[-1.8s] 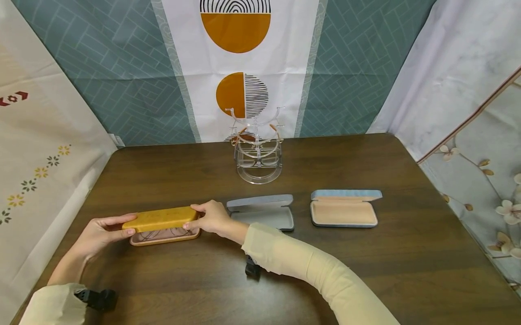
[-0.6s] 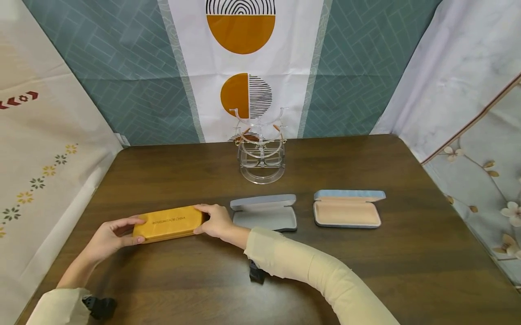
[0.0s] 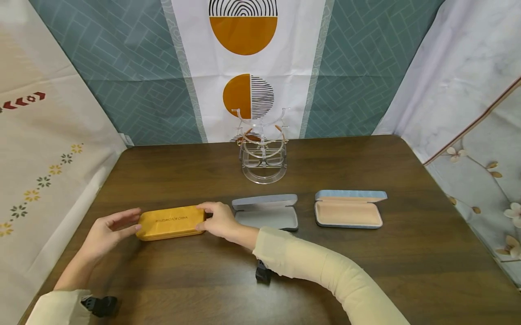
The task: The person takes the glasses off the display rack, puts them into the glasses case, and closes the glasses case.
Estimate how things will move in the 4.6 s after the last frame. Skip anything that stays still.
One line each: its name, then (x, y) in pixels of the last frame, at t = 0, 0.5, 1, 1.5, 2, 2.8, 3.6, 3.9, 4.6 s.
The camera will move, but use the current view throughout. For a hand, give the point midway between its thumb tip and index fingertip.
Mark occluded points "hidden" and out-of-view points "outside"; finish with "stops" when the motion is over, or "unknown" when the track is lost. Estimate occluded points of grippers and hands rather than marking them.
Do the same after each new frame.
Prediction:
left hand: (138, 220) (142, 215) (150, 207) (167, 208) (180, 203) (200, 175) (212, 155) (216, 150) (222, 141)
right hand: (190, 217) (187, 213) (195, 210) (212, 206) (227, 198) (253, 173) (272, 153) (279, 145) (284, 136)

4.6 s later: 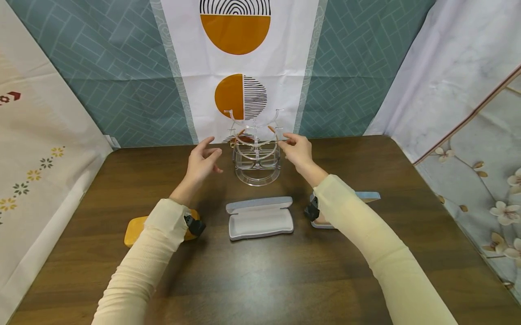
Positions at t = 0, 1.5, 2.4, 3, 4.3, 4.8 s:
left hand: (215, 143) (228, 138) (229, 138) (227, 138) (226, 145) (225, 148)

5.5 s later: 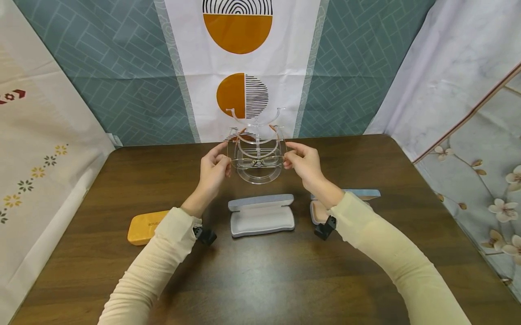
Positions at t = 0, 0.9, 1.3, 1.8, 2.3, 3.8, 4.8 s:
thin gold-framed glasses: (258, 162) (259, 168) (260, 172) (261, 179) (262, 187) (263, 197) (264, 197)
left hand: (226, 150) (225, 156) (225, 161) (226, 166) (225, 173) (229, 185) (234, 190)
right hand: (284, 148) (287, 154) (290, 157) (292, 164) (293, 170) (293, 181) (295, 181)

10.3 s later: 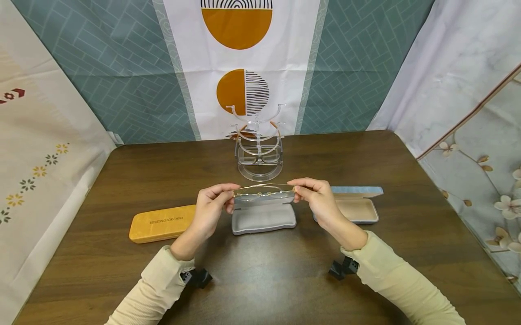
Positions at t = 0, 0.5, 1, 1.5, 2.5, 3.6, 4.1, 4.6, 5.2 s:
thin gold-framed glasses: (264, 195) (265, 195) (266, 193) (266, 194) (265, 196) (267, 207) (267, 209) (267, 215) (265, 215)
left hand: (234, 190) (235, 192) (239, 197) (237, 197) (236, 200) (241, 211) (242, 215) (242, 222) (237, 218)
right hand: (290, 185) (290, 185) (293, 184) (292, 184) (291, 190) (292, 199) (293, 201) (291, 206) (289, 207)

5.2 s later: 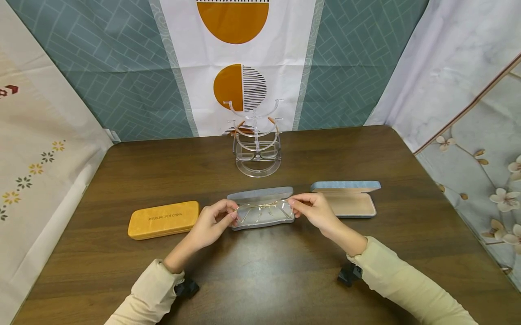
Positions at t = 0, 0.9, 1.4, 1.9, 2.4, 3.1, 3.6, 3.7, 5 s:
left hand: (235, 214) (234, 214) (234, 213) (234, 212) (234, 211) (235, 209) (234, 211) (234, 211) (233, 195)
right hand: (287, 203) (284, 205) (283, 207) (282, 207) (282, 207) (282, 205) (281, 206) (281, 206) (282, 189)

